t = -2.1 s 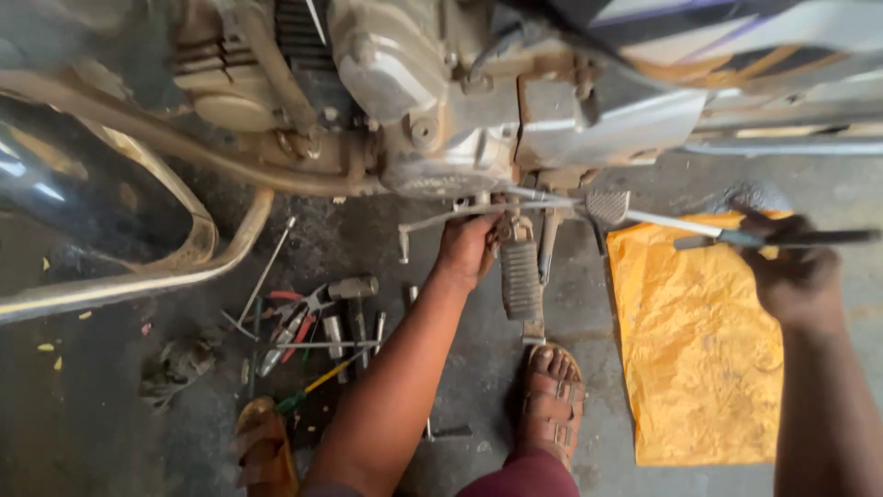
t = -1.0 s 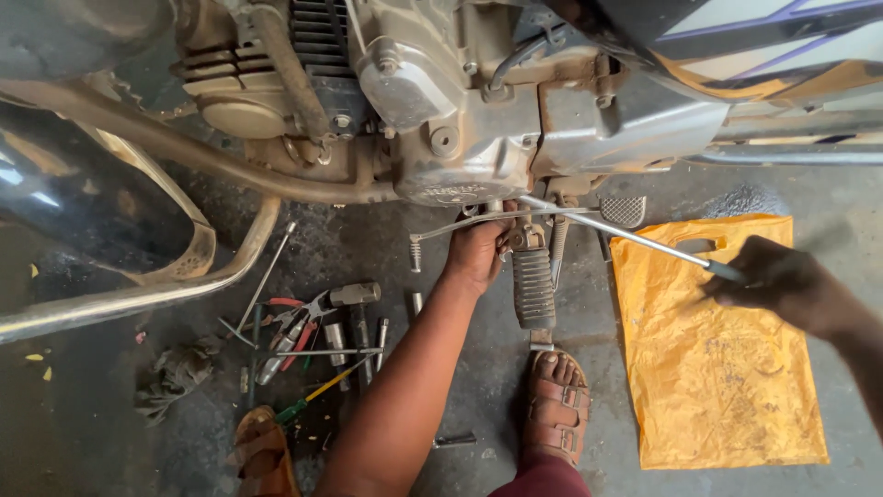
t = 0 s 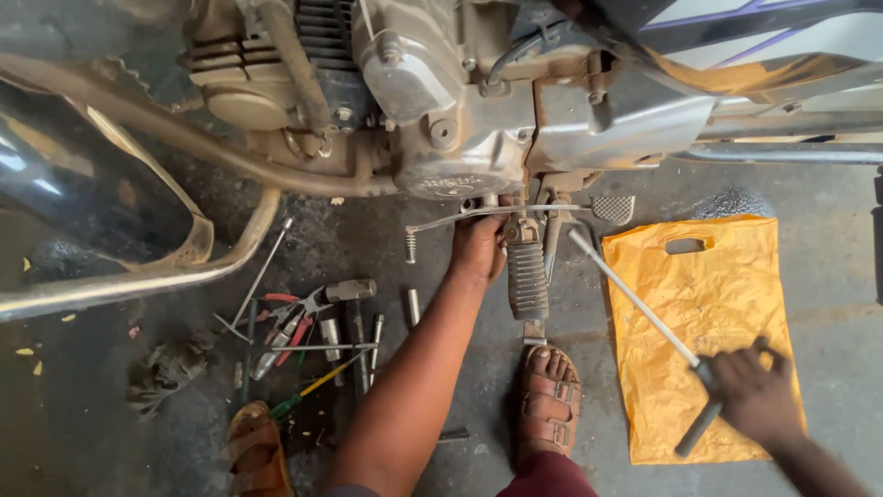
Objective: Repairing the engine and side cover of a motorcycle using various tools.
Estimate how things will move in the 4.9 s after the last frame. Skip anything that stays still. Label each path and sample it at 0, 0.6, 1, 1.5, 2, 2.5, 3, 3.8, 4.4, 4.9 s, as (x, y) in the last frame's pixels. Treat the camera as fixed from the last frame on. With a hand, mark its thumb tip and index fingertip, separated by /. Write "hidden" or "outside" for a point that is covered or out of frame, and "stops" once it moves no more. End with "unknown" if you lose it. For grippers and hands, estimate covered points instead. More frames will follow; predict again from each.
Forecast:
T-handle socket wrench with green collar: (651, 318) (577, 344) (560, 300) (560, 300) (560, 300) (560, 300) (576, 283) (717, 277) (676, 246) (676, 243)
small open-end spanner: hidden hidden hidden hidden (478, 266) (439, 235) (491, 253) hidden hidden hidden
left hand: (507, 206)/(503, 196) (506, 209)/(498, 193) (509, 208)/(503, 193) (513, 208)/(512, 192) (437, 221)/(454, 229) (456, 214)/(471, 207) (492, 218)/(490, 206) (506, 204)/(502, 187) (497, 215)/(492, 198) (492, 212)/(487, 197)
right hand: (711, 376)/(706, 357) (606, 391)/(600, 363) (584, 254)/(590, 224) (578, 205)/(590, 195) (578, 200)/(593, 192) (577, 198)/(594, 190) (542, 300)/(549, 277) (784, 329)/(778, 320) (741, 265)/(729, 256) (740, 252)/(748, 251)

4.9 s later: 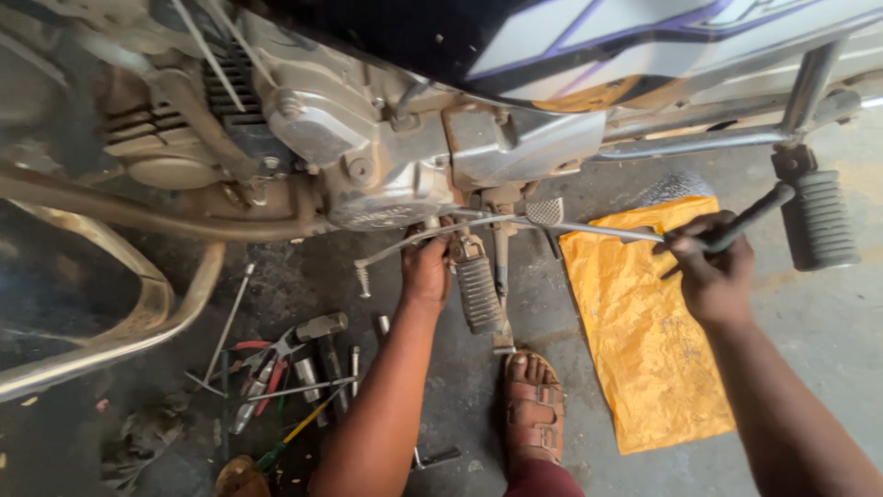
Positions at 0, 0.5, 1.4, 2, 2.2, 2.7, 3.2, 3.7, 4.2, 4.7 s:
T-handle socket wrench with green collar: (618, 233) (610, 221) (578, 248) (605, 235) (607, 221) (610, 226) (632, 217) (648, 249) (568, 343) (568, 343)
folding rubber passenger footpeg: (820, 217) (820, 217) outside (802, 164) stops
left hand: (445, 229)/(439, 216) (440, 236)/(434, 220) (447, 233)/(441, 222) (451, 233)/(450, 222) (446, 230)/(440, 220) (455, 230)/(452, 222) (457, 233)/(453, 226) (460, 232)/(452, 218) (460, 228)/(450, 206) (456, 232)/(453, 218)
right hand: (677, 234)/(684, 231) (679, 229)/(682, 207) outside/(863, 197) (687, 244)/(677, 219) (686, 243)/(688, 238) (709, 242)/(685, 215) (757, 217)/(764, 183) (710, 256)/(716, 258) (615, 331)/(646, 313) (566, 280)/(561, 274)

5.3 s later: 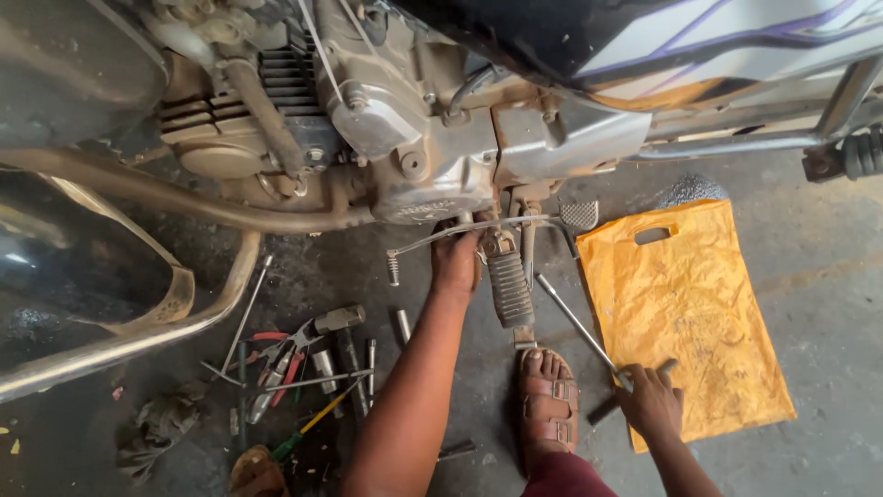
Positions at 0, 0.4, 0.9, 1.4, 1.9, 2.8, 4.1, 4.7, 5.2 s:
T-handle socket wrench with green collar: (586, 335) (583, 340) (576, 333) (565, 356) (575, 363) (575, 363) (694, 298) (632, 239) (635, 214)
yellow plastic bag: (682, 320) (682, 320) (682, 320) (682, 320) (688, 301) (710, 296) stops
left hand: (483, 222)/(472, 202) (482, 225)/(471, 206) (478, 221)/(469, 204) (467, 226)/(465, 216) (466, 223)/(455, 205) (471, 221)/(460, 205) (412, 234)/(438, 221) (425, 233)/(473, 225) (428, 227)/(466, 211)
right hand: (615, 389)/(626, 371) (595, 374)/(609, 362) (605, 386)/(612, 377) (568, 405)/(581, 396) (623, 353)/(649, 325) (569, 316)/(582, 307) (720, 374)/(729, 337) (693, 256)/(682, 242) (671, 227)/(691, 203)

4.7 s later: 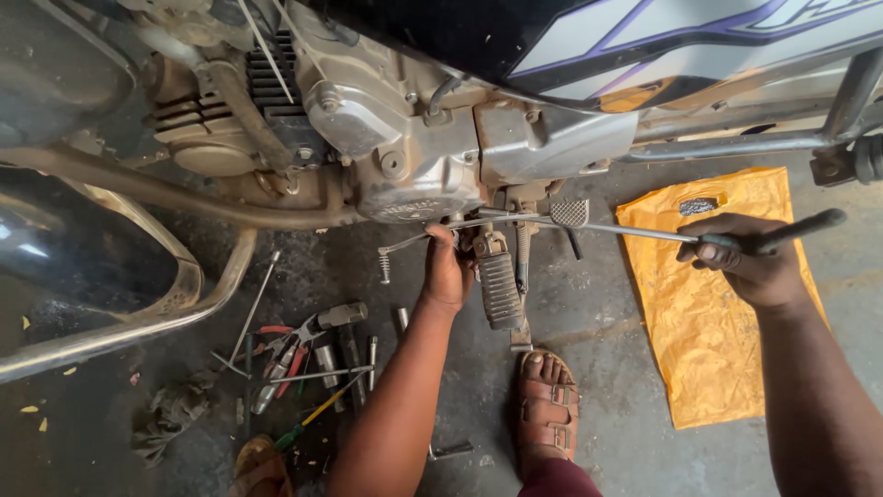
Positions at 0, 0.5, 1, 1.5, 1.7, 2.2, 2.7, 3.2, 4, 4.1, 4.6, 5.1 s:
T-handle socket wrench with green collar: (642, 233) (644, 208) (611, 234) (611, 228) (630, 226) (634, 227) (632, 218) (643, 225) (635, 210) (631, 228) (676, 270) (668, 407)
left hand: (430, 227)/(480, 219) (434, 221)/(472, 205) (416, 216)/(463, 209) (458, 230)/(476, 209) (462, 223)/(474, 215) (474, 217)/(473, 206) (475, 218)/(472, 203) (477, 218)/(474, 206) (471, 218)/(469, 209) (469, 217)/(466, 205) (466, 215)/(464, 203) (477, 216)/(483, 219)
right hand: (706, 251)/(695, 237) (683, 222)/(704, 197) (749, 259)/(750, 234) (701, 216)/(689, 220) (706, 249)/(713, 227) (704, 231)/(699, 222) (716, 229)/(707, 218) (711, 243)/(759, 235) (718, 222)/(718, 201) (750, 230)/(769, 200) (835, 301)/(794, 300) (791, 402)/(750, 407)

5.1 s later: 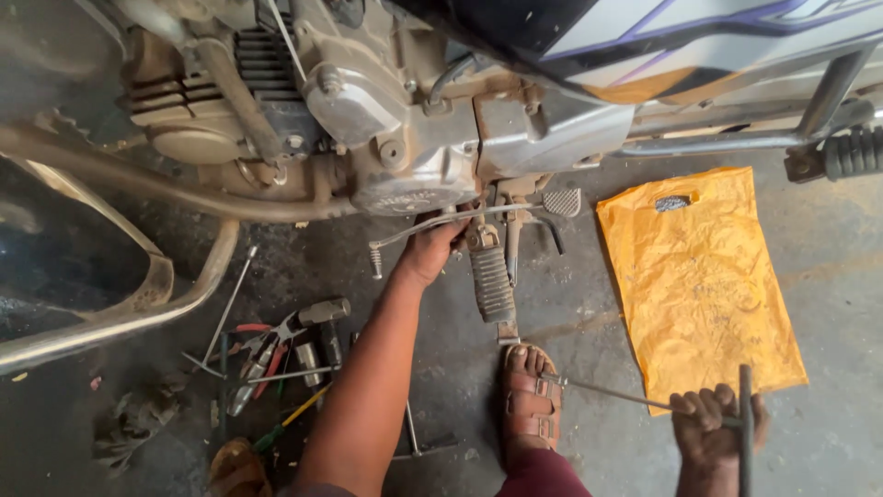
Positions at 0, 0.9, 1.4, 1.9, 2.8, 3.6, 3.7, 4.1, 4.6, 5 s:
T-handle socket wrench with green collar: (648, 402) (651, 422) (651, 422) (651, 422) (651, 422) (651, 422) (651, 422) (651, 422) (604, 402) (481, 383)
small open-end spanner: hidden hidden (435, 350) (507, 404) hidden hidden hidden hidden (359, 404) (354, 427)
small steel bolt: hidden hidden (543, 283) (571, 388) (638, 389) (676, 393) (682, 388) (711, 289) (698, 272) (681, 249)
left hand: (465, 212)/(471, 215) (463, 217)/(474, 202) (427, 312)/(434, 286) (517, 367)/(521, 356) (571, 388)/(575, 380) (575, 383)/(585, 376) (576, 382)/(590, 378) (527, 397)/(526, 386) (371, 405)/(361, 389) (336, 288)/(359, 268)
right hand: (763, 395)/(726, 401) (485, 222)/(486, 218) (554, 294)/(554, 285) (568, 400)/(572, 385) (590, 393)/(591, 397) (603, 383)/(598, 392) (599, 377)/(588, 400) (688, 286)/(685, 298) (572, 394)/(566, 375) (487, 392)/(475, 380)

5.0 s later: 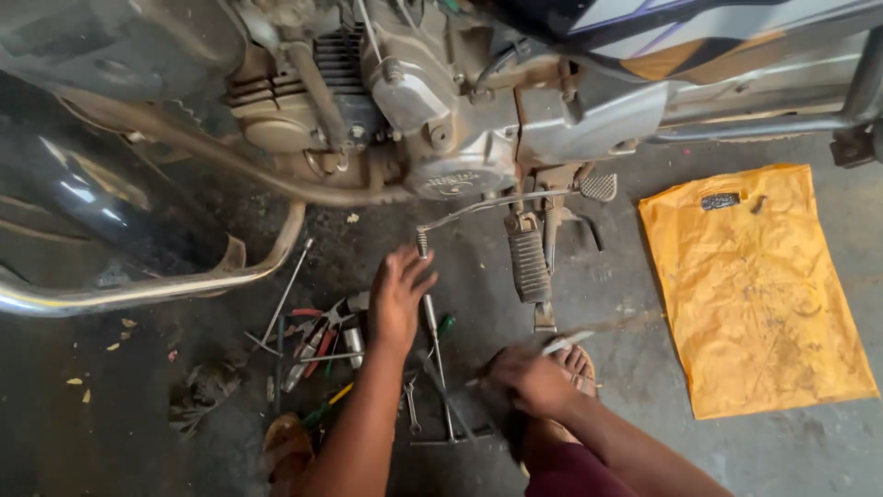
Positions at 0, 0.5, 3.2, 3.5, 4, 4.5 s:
T-handle socket wrench with green collar: (524, 360) (476, 332) (476, 332) (476, 332) (476, 332) hidden
metal gear shift lever: (508, 199) (517, 227) (796, 233) stops
slim T-handle wrench with dark grip: (326, 358) (326, 358) (317, 307) (443, 292) (637, 284) (666, 330)
left hand: (389, 261)/(408, 245) (396, 256)/(423, 263) (334, 311)/(336, 299) (462, 308)/(455, 281) (648, 197)/(623, 185) (493, 357)/(539, 410)
right hand: (530, 368)/(519, 357) (592, 194)/(579, 205) outside outside/(711, 449) (623, 360)/(623, 313) (651, 395)/(680, 300)

